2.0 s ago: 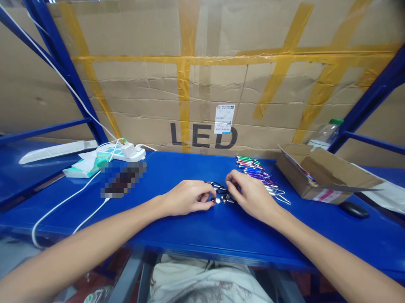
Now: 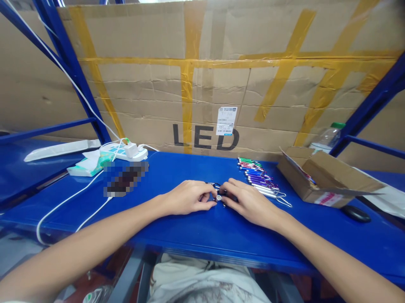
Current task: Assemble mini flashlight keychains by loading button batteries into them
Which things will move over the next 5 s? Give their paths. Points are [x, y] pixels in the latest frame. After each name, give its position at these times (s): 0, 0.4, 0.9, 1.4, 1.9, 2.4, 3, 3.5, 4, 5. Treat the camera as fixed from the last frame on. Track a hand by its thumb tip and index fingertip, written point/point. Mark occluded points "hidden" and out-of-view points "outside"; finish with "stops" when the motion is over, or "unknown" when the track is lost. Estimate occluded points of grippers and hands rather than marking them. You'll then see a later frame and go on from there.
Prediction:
right hand: [223, 197]/[223, 198] [223, 191]/[223, 195] [226, 188]/[221, 189] [223, 197]/[219, 194] [222, 198]/[216, 195] [221, 200]/[218, 198] [221, 204]/[218, 202] [221, 205]/[227, 206] [220, 207]/[224, 209] [222, 196]/[222, 198]

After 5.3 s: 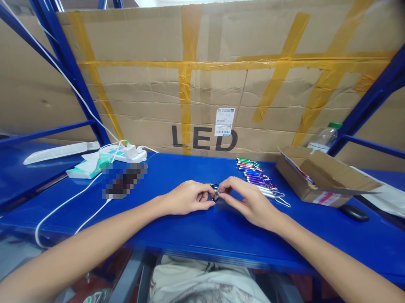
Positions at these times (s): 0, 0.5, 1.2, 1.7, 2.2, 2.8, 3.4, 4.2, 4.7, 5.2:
black mini flashlight: [211, 196] [210, 197] [210, 196] [210, 195] [209, 194] [208, 193] [207, 188] [208, 188] [209, 190] [211, 190]
left hand: [214, 205]/[214, 200] [214, 205]/[213, 201] [214, 204]/[213, 199] [215, 203]/[213, 198] [213, 201]/[212, 197] [213, 198]/[215, 194] [215, 193]/[216, 190] [216, 193]/[216, 191] [218, 195]/[214, 193] [211, 190]/[205, 193]
right hand: [223, 195]/[221, 195] [222, 200]/[220, 201] [229, 191]/[226, 192] [227, 196]/[228, 198] [224, 186]/[226, 187] [225, 188]/[222, 189] [228, 184]/[224, 186] [228, 187]/[224, 190] [226, 188]/[225, 192] [217, 193]/[220, 195]

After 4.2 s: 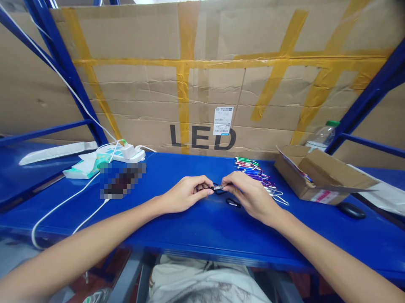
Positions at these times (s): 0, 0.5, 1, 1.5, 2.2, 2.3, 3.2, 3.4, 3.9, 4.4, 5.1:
black carabiner clip: [233, 203] [233, 203] [233, 203] [233, 203] hidden hidden hidden [221, 190] [225, 188] [221, 184] [222, 189]
silver flashlight end cap: [221, 188] [221, 189] [216, 191] [216, 188] [215, 191] [215, 190] [214, 181] [214, 182] [216, 186] stops
left hand: [214, 192]/[215, 190] [216, 194]/[213, 192] [209, 189]/[204, 192] [211, 189]/[208, 189] [211, 193]/[205, 193] [211, 192]/[204, 192] [209, 185]/[206, 184] [209, 185]/[207, 184] [211, 190]/[212, 187] stops
right hand: [226, 187]/[223, 189] [224, 187]/[223, 191] [216, 192]/[219, 195] [217, 186]/[221, 188] [216, 191]/[220, 196] [216, 190]/[220, 195] [222, 201]/[228, 206] [221, 191]/[226, 196] [225, 181]/[221, 178] [219, 189]/[219, 190] [217, 192]/[224, 199]

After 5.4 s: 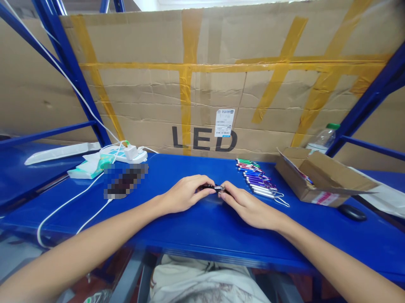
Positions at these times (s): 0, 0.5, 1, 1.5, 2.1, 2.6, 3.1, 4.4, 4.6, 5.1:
left hand: [213, 190]/[215, 188] [220, 193]/[219, 193] [218, 186]/[217, 188] [218, 185]/[217, 187] [221, 193]/[220, 190] [217, 197]/[223, 189] [215, 194]/[222, 188] stops
right hand: [220, 192]/[224, 200] [219, 199]/[217, 203] [221, 192]/[218, 191] [222, 190]/[219, 192] [222, 193]/[224, 200] [224, 192]/[224, 198] [227, 189]/[227, 194] [228, 190]/[220, 188] stops

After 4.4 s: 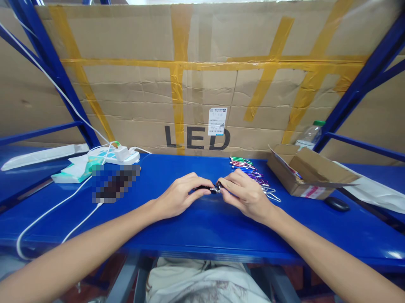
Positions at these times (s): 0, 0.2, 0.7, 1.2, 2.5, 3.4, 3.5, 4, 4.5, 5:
black mini flashlight: [205, 188] [205, 188] [205, 188] [204, 185] [200, 179] [201, 182] [199, 178] [201, 188] [203, 210] [203, 208]
black carabiner clip: [219, 185] [219, 185] [220, 187] [219, 186] [216, 180] [215, 188] [214, 185] [212, 197] [218, 217] [218, 217]
silver flashlight end cap: [213, 189] [214, 190] [214, 189] [213, 186] [208, 179] [208, 184] [207, 180] [211, 191] [213, 211] [213, 210]
left hand: [208, 192]/[214, 188] [207, 191]/[214, 188] [208, 191]/[214, 188] [206, 189]/[212, 185] [204, 183]/[204, 179] [204, 184]/[206, 181] [203, 182]/[204, 178] [207, 192]/[210, 189] [211, 212]/[206, 211] [203, 194]/[207, 190]
right hand: [221, 189]/[214, 187] [222, 189]/[214, 187] [224, 189]/[213, 187] [222, 190]/[215, 187] [222, 178]/[224, 185] [218, 181]/[224, 191] [218, 181]/[227, 192] [221, 183]/[216, 185] [217, 195]/[216, 196] [217, 195]/[216, 194]

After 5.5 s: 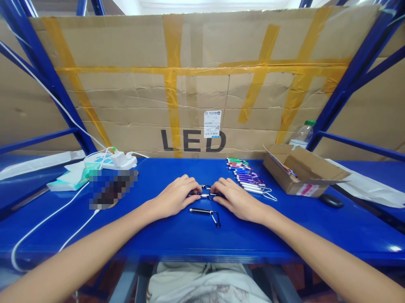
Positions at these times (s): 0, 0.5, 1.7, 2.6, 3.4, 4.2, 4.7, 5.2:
black mini flashlight: [201, 195] [199, 191] [200, 189] [201, 189] [199, 183] [201, 188] [199, 186] [196, 190]
black carabiner clip: [213, 196] [213, 191] [214, 185] [213, 183] [214, 188] [213, 194] stops
left hand: [200, 196]/[200, 194] [201, 192]/[201, 190] [204, 194]/[208, 187] [206, 193]/[206, 188] [201, 185]/[203, 183] [205, 192]/[206, 187] [204, 187]/[205, 191] [201, 193]/[202, 189]
right hand: [214, 196]/[212, 196] [213, 194]/[216, 194] [215, 191]/[209, 189] [214, 186]/[209, 187] [216, 191]/[211, 190] [211, 185]/[216, 195] [213, 182]/[216, 192] [213, 189]/[219, 198]

